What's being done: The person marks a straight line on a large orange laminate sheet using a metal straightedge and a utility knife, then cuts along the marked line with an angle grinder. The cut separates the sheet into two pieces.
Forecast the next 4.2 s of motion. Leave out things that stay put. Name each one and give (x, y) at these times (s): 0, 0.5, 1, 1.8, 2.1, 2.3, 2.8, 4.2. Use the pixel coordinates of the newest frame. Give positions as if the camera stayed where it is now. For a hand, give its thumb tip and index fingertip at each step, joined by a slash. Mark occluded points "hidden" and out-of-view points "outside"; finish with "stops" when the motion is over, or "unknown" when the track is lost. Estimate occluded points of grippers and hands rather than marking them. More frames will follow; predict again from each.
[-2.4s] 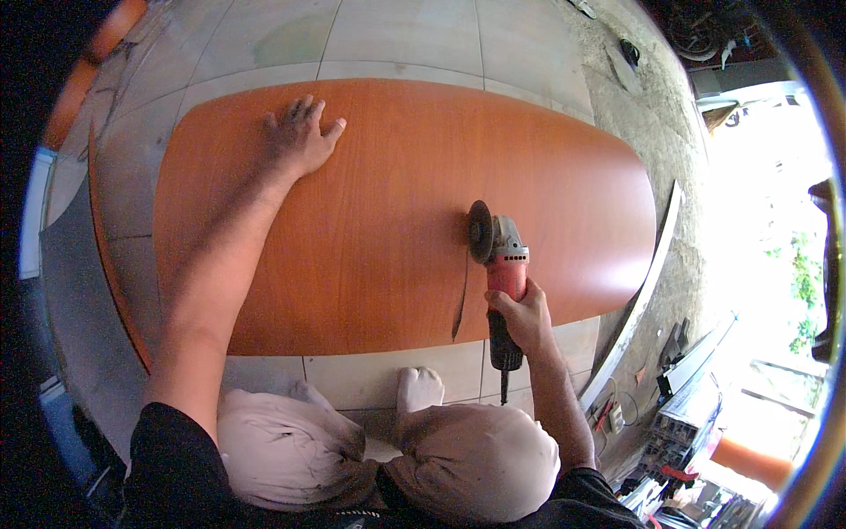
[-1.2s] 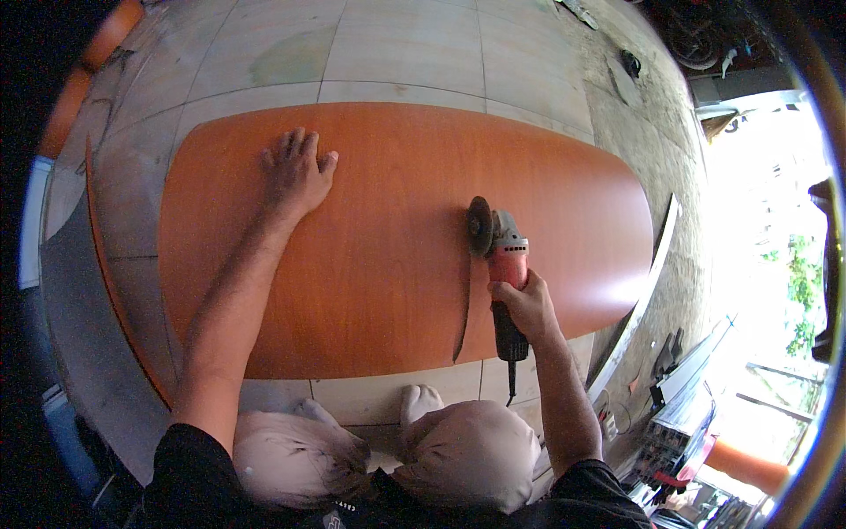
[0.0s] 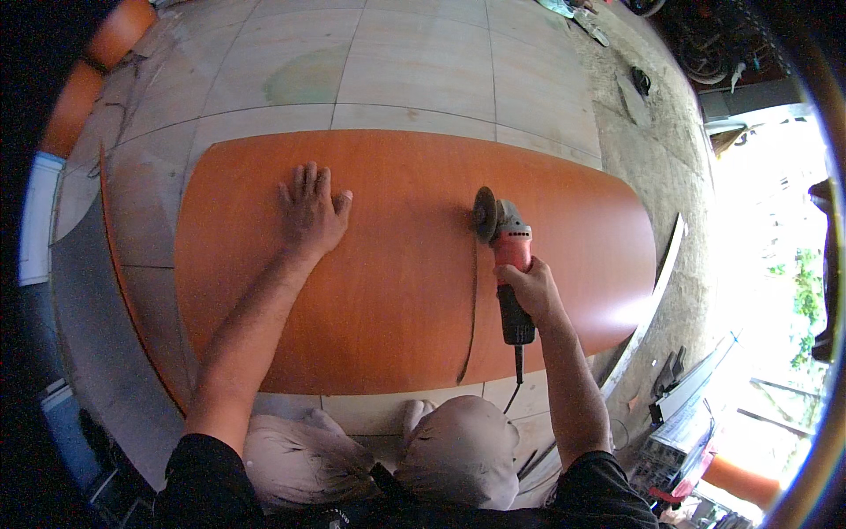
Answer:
red and black angle grinder: (510, 254) (509, 244) (508, 223) (507, 199) (505, 189) (504, 184) (501, 178) (494, 162)
left hand: (343, 194)/(321, 169) (342, 203)/(319, 176) (345, 219)/(321, 189) (353, 242)/(322, 212) (352, 248)/(321, 219) (354, 250)/(321, 222) unknown
right hand: (503, 270)/(507, 274) (502, 259)/(505, 266) (501, 233)/(504, 245) (498, 210)/(502, 226) (495, 197)/(499, 214) (493, 193)/(498, 209) (491, 187)/(496, 200) (482, 168)/(488, 179)

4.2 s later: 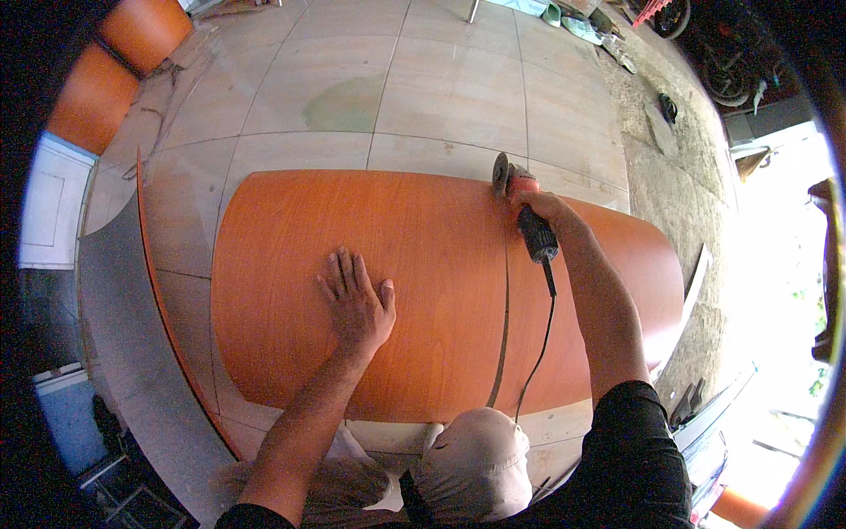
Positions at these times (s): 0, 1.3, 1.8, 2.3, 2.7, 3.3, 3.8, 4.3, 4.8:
red and black angle grinder: (524, 194) (555, 185) (648, 310) (669, 469) (656, 484) (590, 448) (580, 442) (572, 446) (570, 446)
right hand: (512, 200)/(517, 211) (552, 187)/(545, 204) (657, 322)/(632, 307) (671, 480)/(660, 460) (658, 492)/(647, 476) (590, 453)/(581, 436) (579, 448)/(567, 434) (574, 448)/(556, 442) (567, 444)/(552, 449)

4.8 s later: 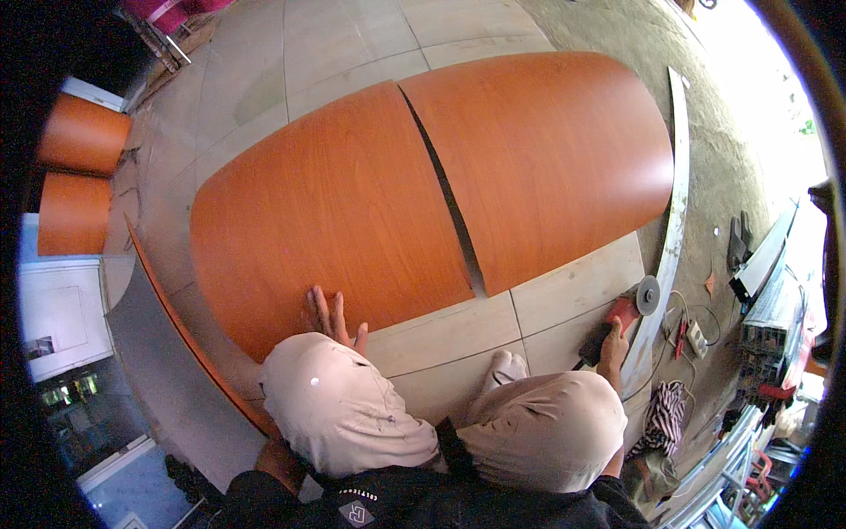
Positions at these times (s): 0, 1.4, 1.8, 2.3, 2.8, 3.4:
left hand: (364, 328)/(338, 294) (336, 338)/(316, 309) (321, 333)/(297, 309) (215, 307)/(200, 317) (186, 275)/(199, 275) (169, 270)/(183, 260)
right hand: (617, 316)/(608, 331) (459, 285)/(456, 292) (456, 288)/(452, 295) (457, 293)/(456, 297) (508, 292)/(526, 273) (449, 190)/(461, 152)

